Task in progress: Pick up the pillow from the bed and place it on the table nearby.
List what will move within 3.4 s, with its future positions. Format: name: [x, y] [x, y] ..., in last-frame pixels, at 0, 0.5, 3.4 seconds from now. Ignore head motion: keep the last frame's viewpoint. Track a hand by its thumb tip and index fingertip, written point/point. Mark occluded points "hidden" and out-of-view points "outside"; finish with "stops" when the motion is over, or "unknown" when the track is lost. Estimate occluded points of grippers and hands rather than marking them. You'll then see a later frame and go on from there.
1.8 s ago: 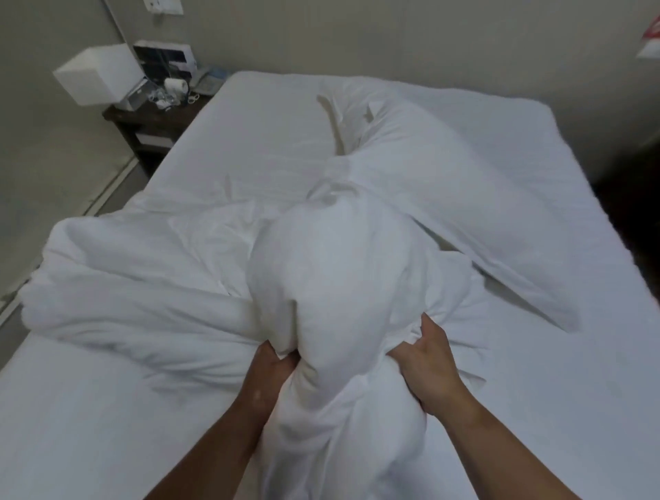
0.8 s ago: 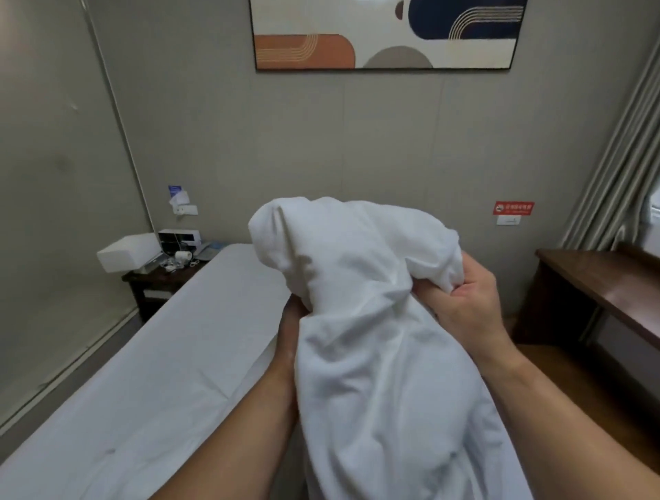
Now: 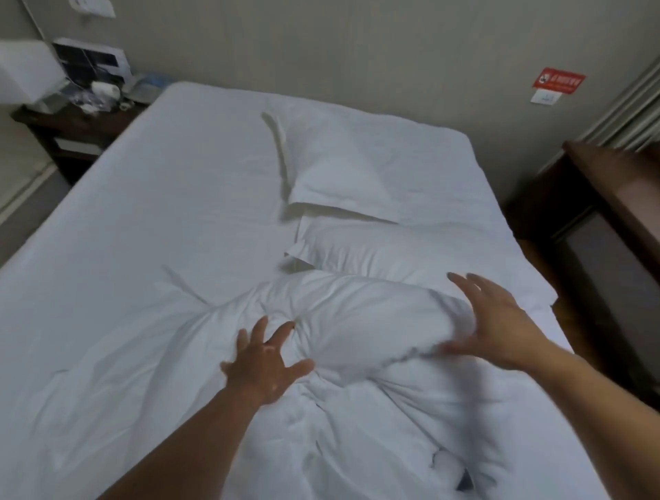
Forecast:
white duvet: [309, 381] [254, 391] [256, 433]
left hand: [314, 360]/[289, 320] [255, 347]/[228, 296] [279, 476]/[231, 440]
right hand: [434, 353]/[447, 276] [312, 433]/[315, 394] outside/[328, 447]

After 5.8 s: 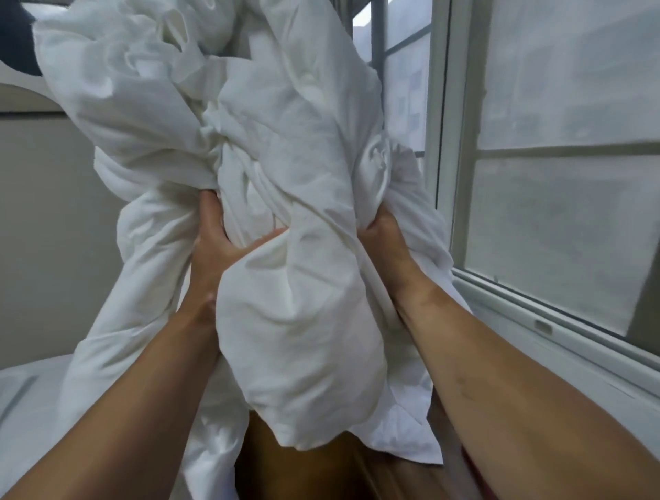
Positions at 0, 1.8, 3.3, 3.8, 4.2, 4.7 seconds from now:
white duvet: [268, 216] [392, 317] [320, 322] stops
left hand: [287, 220]/[234, 178] [355, 238]/[365, 223] [316, 280]/[322, 281] [195, 374]/[193, 378] [101, 446]/[94, 463] outside
right hand: [332, 212]/[345, 204] [316, 306]/[342, 322] [316, 272]/[326, 270] [236, 350]/[240, 352] [155, 379]/[157, 380] outside

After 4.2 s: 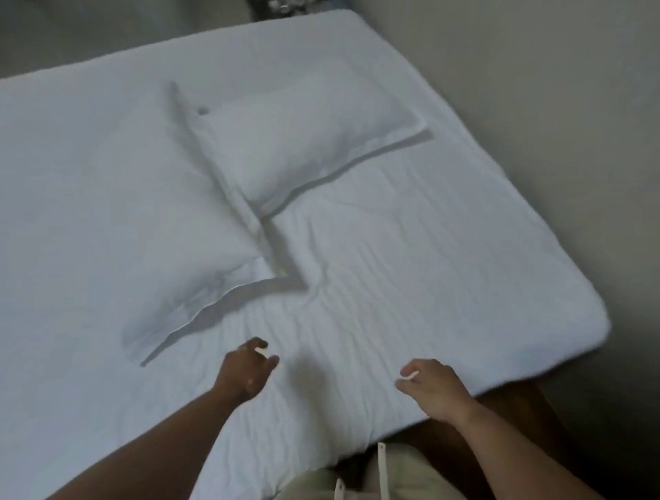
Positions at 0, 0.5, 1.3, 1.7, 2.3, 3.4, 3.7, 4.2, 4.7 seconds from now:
white pillow: [175, 222] [178, 213] [270, 253] [270, 269] [356, 253] hidden hidden hidden hidden
left hand: [276, 359]/[265, 355] [220, 284]/[202, 256] [340, 308]/[335, 291] [244, 296]/[221, 304] [321, 284]/[281, 259] unknown
right hand: [394, 385]/[400, 381] [244, 251]/[251, 246] [374, 274]/[360, 257] [289, 257]/[294, 222] [404, 273]/[419, 213] unknown

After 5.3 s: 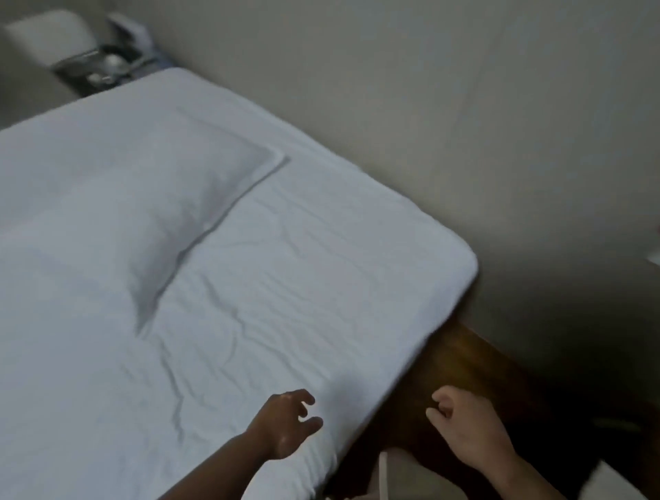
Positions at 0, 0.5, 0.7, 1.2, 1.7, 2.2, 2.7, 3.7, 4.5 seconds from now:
white pillow: [139, 211] [139, 211] [139, 211] [156, 184] [197, 133] [407, 181] outside hidden hidden
left hand: [324, 423]/[318, 408] [183, 305]/[140, 296] [167, 269]/[118, 243] [153, 257]/[130, 243] [154, 244]/[142, 242] [268, 229]/[260, 219] outside unknown
right hand: [427, 413]/[431, 402] [290, 236]/[286, 216] [236, 211]/[218, 179] [206, 212]/[195, 202] [236, 168]/[228, 158] [435, 197]/[426, 177] unknown

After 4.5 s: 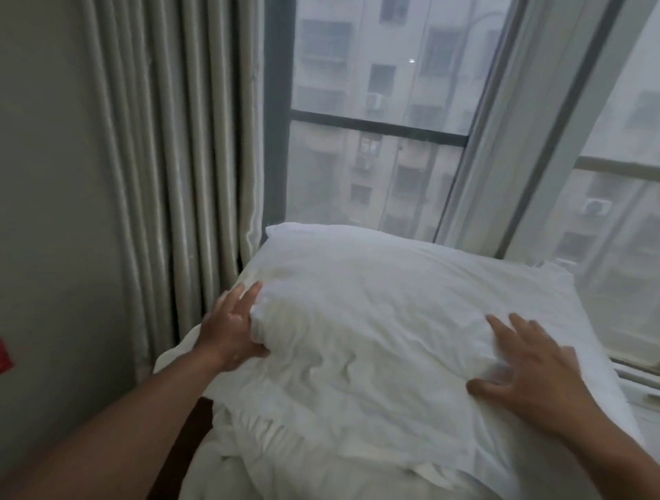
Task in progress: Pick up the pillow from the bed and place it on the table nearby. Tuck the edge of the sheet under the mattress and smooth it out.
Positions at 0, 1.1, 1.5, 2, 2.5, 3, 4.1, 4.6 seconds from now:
right hand: [466, 384]/[484, 314] outside outside outside outside outside outside outside

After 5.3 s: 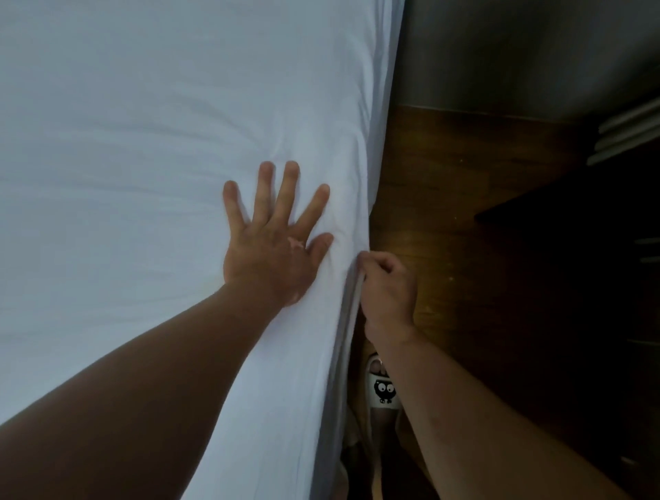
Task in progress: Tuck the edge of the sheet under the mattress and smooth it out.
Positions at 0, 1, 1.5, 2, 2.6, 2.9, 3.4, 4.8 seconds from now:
white bed sheet: [180, 227] [93, 401] outside outside outside outside outside outside
left hand: [329, 232]/[320, 180] [286, 369]/[279, 311] outside/[260, 490] outside outside outside outside outside
right hand: [363, 253]/[355, 256] [326, 418]/[312, 427] [345, 444]/[336, 440] outside outside outside outside outside

